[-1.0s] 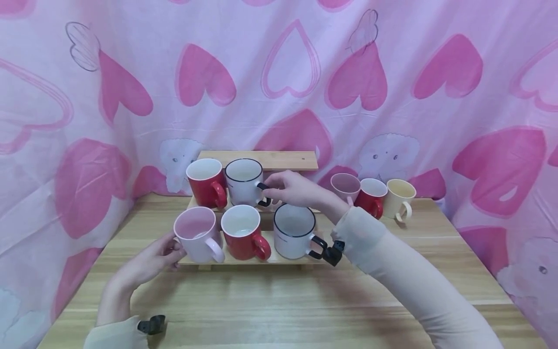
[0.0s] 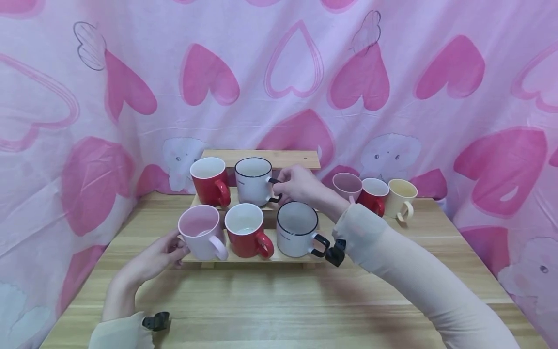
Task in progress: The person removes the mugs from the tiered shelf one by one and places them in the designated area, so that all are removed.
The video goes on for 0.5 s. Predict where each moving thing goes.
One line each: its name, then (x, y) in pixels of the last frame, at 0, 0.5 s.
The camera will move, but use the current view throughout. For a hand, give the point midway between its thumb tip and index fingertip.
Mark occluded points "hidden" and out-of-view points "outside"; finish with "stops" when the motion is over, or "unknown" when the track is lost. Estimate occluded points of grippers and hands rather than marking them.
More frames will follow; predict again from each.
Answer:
white mug with black rim and handle: (254, 181) (268, 168)
right hand: (276, 190) (292, 175)

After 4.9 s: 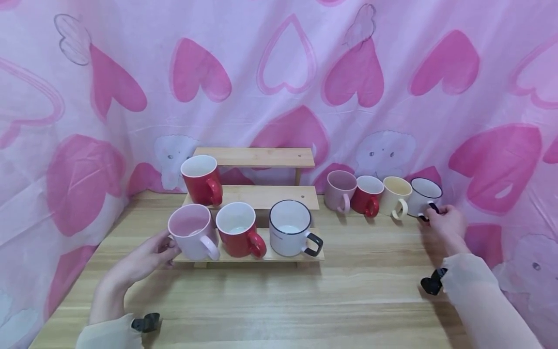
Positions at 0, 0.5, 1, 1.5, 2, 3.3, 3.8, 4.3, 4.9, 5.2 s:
red mug with white inside: (201, 180) (201, 180) (201, 180) (201, 180) (201, 180) (200, 180) (200, 179) (202, 169) (236, 147) (284, 154)
right hand: (434, 214) (433, 208) (401, 202) (360, 191) (312, 180) (209, 186) (207, 192) (209, 181) (248, 167) (296, 174)

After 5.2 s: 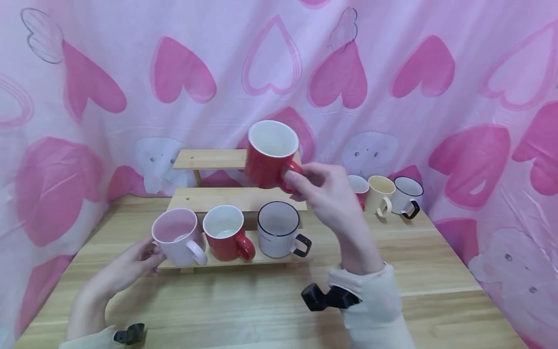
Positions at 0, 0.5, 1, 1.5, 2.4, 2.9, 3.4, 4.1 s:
red mug with white inside: (271, 155) (331, 172) (358, 198) (355, 211) (344, 224) (340, 225) stops
right hand: (284, 176) (340, 194) (363, 217) (361, 229) (348, 239) (344, 241) stops

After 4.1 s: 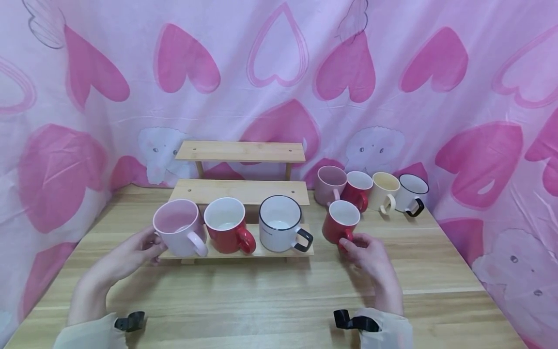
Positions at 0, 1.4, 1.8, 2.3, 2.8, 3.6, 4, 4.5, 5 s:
white mug with black rim and handle: (280, 223) (280, 223) (280, 223) (280, 224) (279, 223) (289, 219) (314, 208) (358, 199) (391, 203)
right hand: (345, 240) (312, 226) (300, 234) (300, 243) (301, 243) (317, 234) (342, 229) (384, 222) (411, 226)

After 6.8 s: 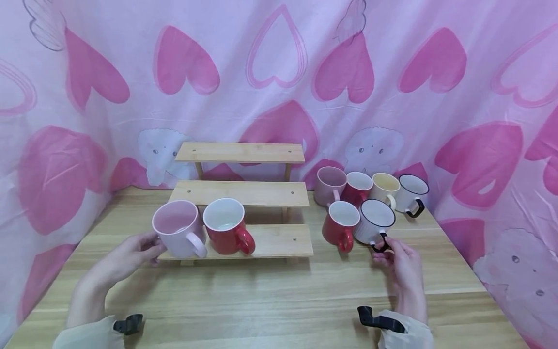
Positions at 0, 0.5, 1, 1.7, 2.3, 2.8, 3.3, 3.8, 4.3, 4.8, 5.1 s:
right hand: (385, 241) (385, 241) (384, 241) (397, 236) (345, 218) (262, 228) (241, 236) (241, 244) (244, 241) (246, 239) (249, 236)

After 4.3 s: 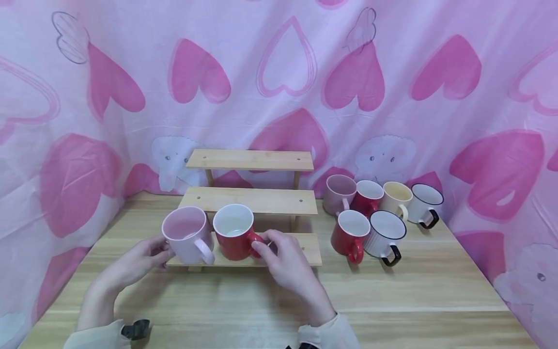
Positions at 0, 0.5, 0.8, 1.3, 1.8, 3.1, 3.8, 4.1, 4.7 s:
red mug with white inside: (235, 232) (231, 234) (232, 229) (255, 214) (294, 201) (410, 191) (439, 206) (438, 211) (433, 228)
right hand: (251, 248) (252, 246) (255, 243) (279, 231) (318, 219) (440, 211) (469, 223) (465, 229) (457, 246)

